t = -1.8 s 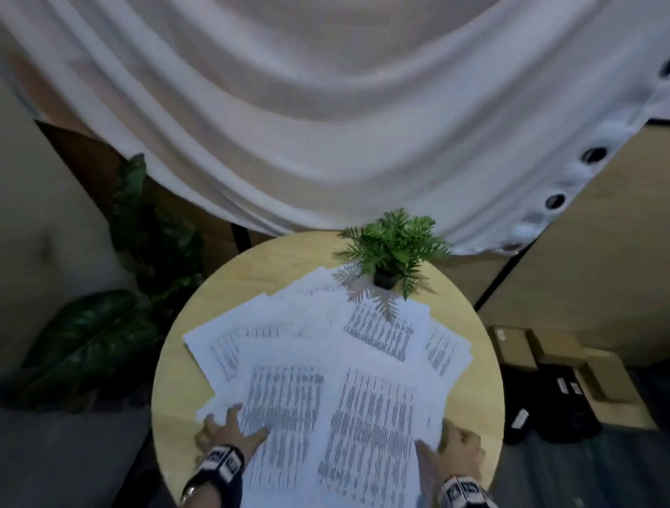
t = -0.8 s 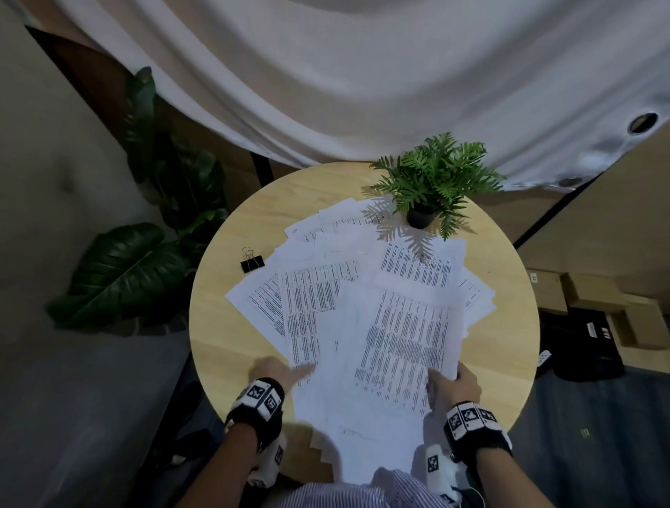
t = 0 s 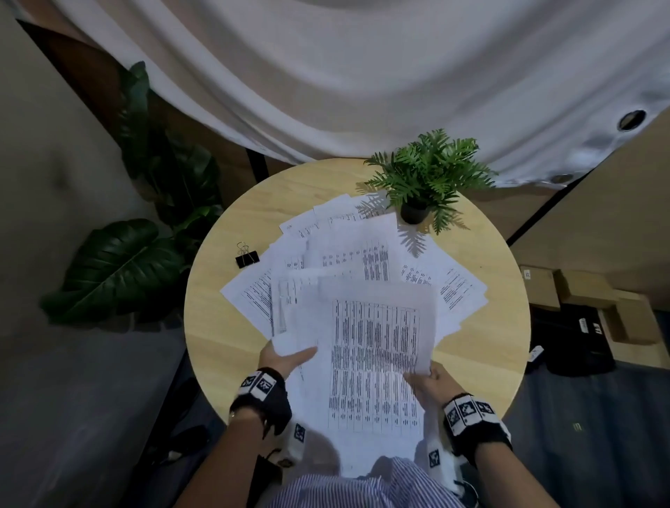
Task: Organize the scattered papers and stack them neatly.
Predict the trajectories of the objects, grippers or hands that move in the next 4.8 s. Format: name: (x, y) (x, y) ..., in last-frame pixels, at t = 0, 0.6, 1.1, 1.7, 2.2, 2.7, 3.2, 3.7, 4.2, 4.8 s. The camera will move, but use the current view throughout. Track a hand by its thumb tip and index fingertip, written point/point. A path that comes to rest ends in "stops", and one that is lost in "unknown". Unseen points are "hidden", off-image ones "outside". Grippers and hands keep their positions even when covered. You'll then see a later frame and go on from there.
stack of printed white papers: (361, 346) (338, 214) (289, 289) (306, 361) (303, 367) (307, 362) (341, 351) (324, 350) (306, 350) (340, 361)
left hand: (319, 344)/(285, 334) (281, 275)/(250, 264) (256, 294)/(246, 292) (268, 354)/(243, 350) (255, 362)/(246, 361) (262, 354)/(256, 351) (266, 332)/(260, 342) (287, 361)/(259, 361) (274, 361)/(252, 370) (264, 336)/(272, 354)
right hand: (406, 377)/(414, 380) (394, 283)/(393, 268) (360, 338)/(371, 296) (412, 372)/(424, 362) (405, 350)/(411, 367) (485, 274)/(480, 285) (406, 307)/(415, 318) (391, 314)/(402, 319) (449, 331)/(468, 332) (381, 386)/(389, 387)

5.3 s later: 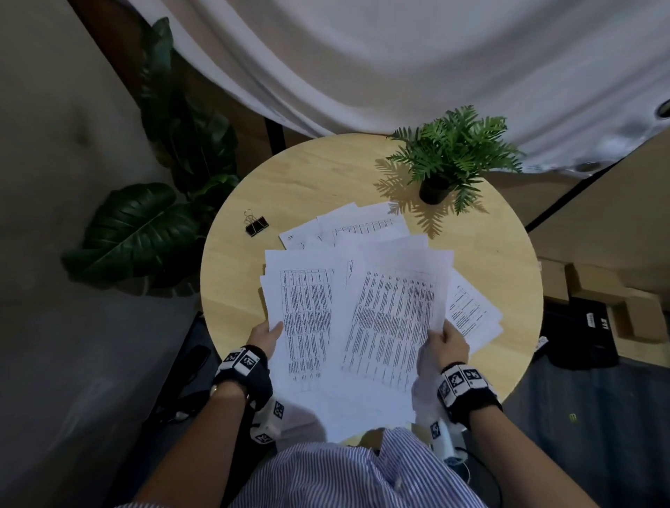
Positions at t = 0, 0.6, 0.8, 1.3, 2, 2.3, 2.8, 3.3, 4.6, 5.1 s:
stack of printed white papers: (351, 330) (320, 333) (331, 333) (329, 334) (332, 338) (306, 342) (329, 339) (344, 319) (276, 327) (309, 327)
left hand: (281, 323)/(280, 322) (265, 342)/(255, 323) (279, 343)/(268, 325) (284, 344)/(277, 327) (296, 330)/(269, 321) (257, 344)/(231, 335) (287, 339)/(270, 325) (282, 292)/(282, 312) (250, 344)/(210, 339) (248, 319)/(239, 337)
right hand: (434, 332)/(431, 333) (409, 319)/(446, 330) (381, 333)/(406, 344) (487, 273)/(487, 271) (352, 330)/(374, 338) (381, 307)/(401, 309) (475, 288)/(475, 290) (388, 319)/(399, 327) (445, 215)/(453, 214) (347, 325)/(387, 310)

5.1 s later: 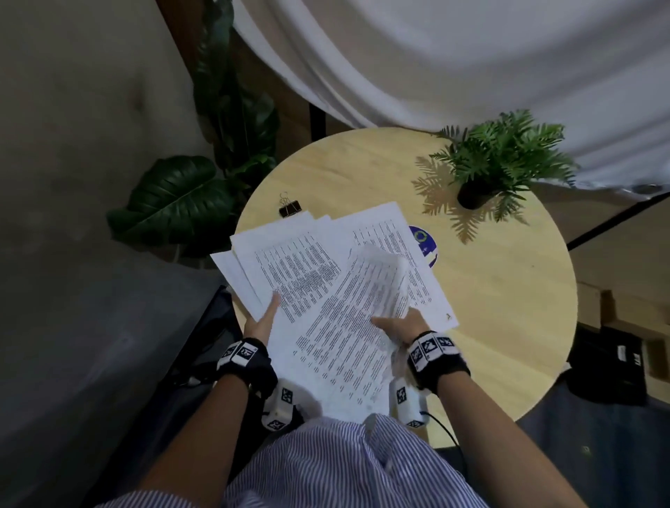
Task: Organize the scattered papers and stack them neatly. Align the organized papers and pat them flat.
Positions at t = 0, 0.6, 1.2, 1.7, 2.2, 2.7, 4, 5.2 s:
stack of printed white papers: (330, 314) (356, 323) (331, 327) (331, 319) (356, 317) (411, 221) (432, 256) (422, 244)
left hand: (273, 297)/(260, 314) (283, 317)/(275, 310) (299, 319)/(273, 310) (306, 305)/(283, 293) (334, 309)/(310, 293) (358, 236)/(345, 236) (384, 242)/(369, 231) (390, 214)/(383, 218)
right hand: (369, 318)/(409, 309) (420, 295)/(430, 292) (426, 346)/(477, 356) (508, 273)/(507, 289) (393, 338)/(430, 336) (473, 265)/(475, 256) (526, 251)/(524, 249) (498, 252)/(532, 249)

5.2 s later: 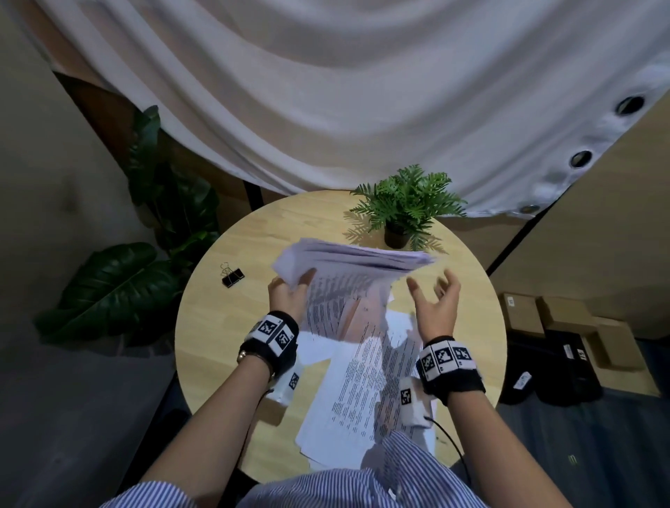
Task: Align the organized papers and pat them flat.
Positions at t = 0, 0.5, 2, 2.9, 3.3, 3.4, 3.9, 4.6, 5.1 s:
stack of printed white papers: (345, 288) (287, 250) (356, 244) (369, 266) (346, 271) (346, 271) (349, 304) stops
left hand: (312, 267)/(308, 272) (248, 237)/(246, 235) (320, 250)/(288, 231) (287, 285)/(272, 283) (284, 277)/(273, 280) (281, 276)/(273, 270) (293, 307)/(280, 283) (259, 284)/(258, 288) (288, 301)/(249, 269)
right hand: (412, 283)/(440, 275) (371, 394)/(398, 394) (380, 252)/(428, 227) (411, 270)/(413, 271) (412, 291)/(424, 276) (421, 292)/(422, 274) (410, 307)/(438, 284) (415, 289)/(414, 271) (393, 306)/(437, 261)

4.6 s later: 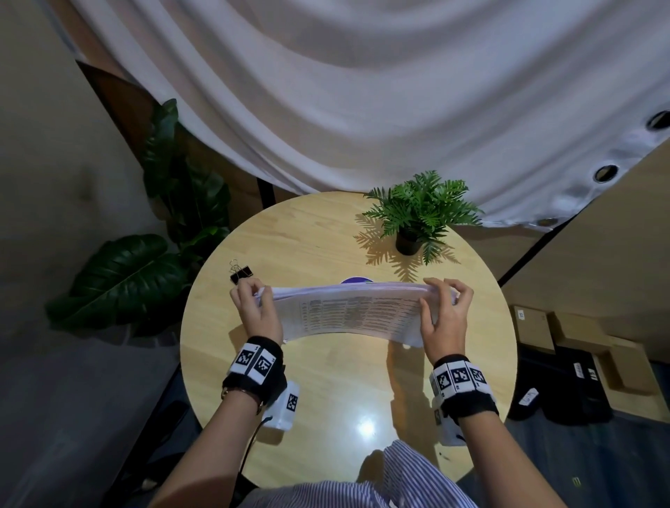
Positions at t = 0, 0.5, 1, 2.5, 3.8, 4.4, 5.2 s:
stack of printed white papers: (354, 311) (356, 313) (355, 314) (355, 303) (361, 290) stops
left hand: (268, 285)/(267, 290) (296, 304)/(259, 269) (281, 281)/(273, 272) (342, 282)/(346, 287) (305, 237)/(309, 231) (327, 253)/(321, 249) (327, 264)/(321, 264)
right hand: (426, 300)/(427, 281) (403, 315)/(451, 271) (439, 279)/(438, 274) (413, 304)/(422, 299) (412, 269)/(432, 234) (408, 260)/(453, 229) (395, 276)/(397, 269)

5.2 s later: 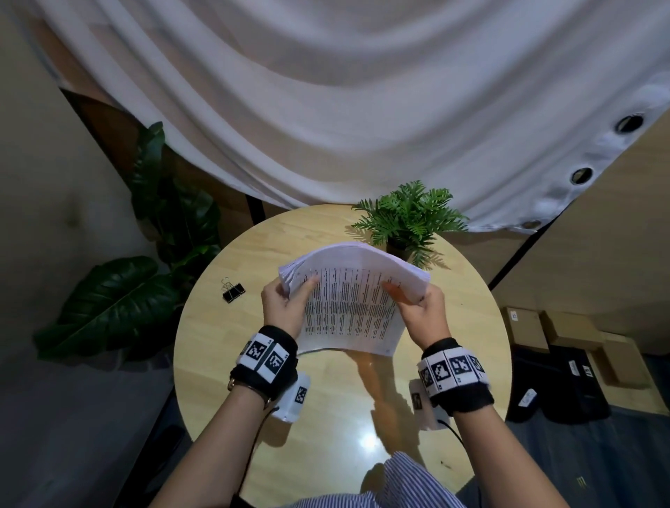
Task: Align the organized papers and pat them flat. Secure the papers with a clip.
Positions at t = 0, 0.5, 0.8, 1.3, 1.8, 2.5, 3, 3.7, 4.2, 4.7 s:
stack of printed white papers: (353, 299) (350, 305) (301, 332) (202, 364) (201, 358) (266, 356) (301, 374) (296, 364) (301, 357) (306, 373)
black binder clip: (232, 292) (232, 292) (232, 292) (232, 292) (222, 278) (308, 271) (360, 293) (332, 287) (333, 293) (322, 301)
left hand: (318, 278)/(311, 279) (320, 307)/(311, 310) (259, 312)/(252, 307) (163, 351)/(161, 349) (170, 336)/(171, 330) (237, 332)/(237, 328) (270, 347)/(273, 342) (269, 342)/(274, 336) (268, 336)/(276, 331) (281, 333)/(286, 327)
right hand: (384, 287)/(386, 280) (379, 310)/(379, 309) (325, 315)/(339, 323) (247, 297)/(240, 277) (221, 285)/(216, 284) (292, 253)/(296, 256) (353, 291)/(362, 277) (337, 294)/(336, 281) (337, 287)/(337, 275) (329, 305)/(330, 285)

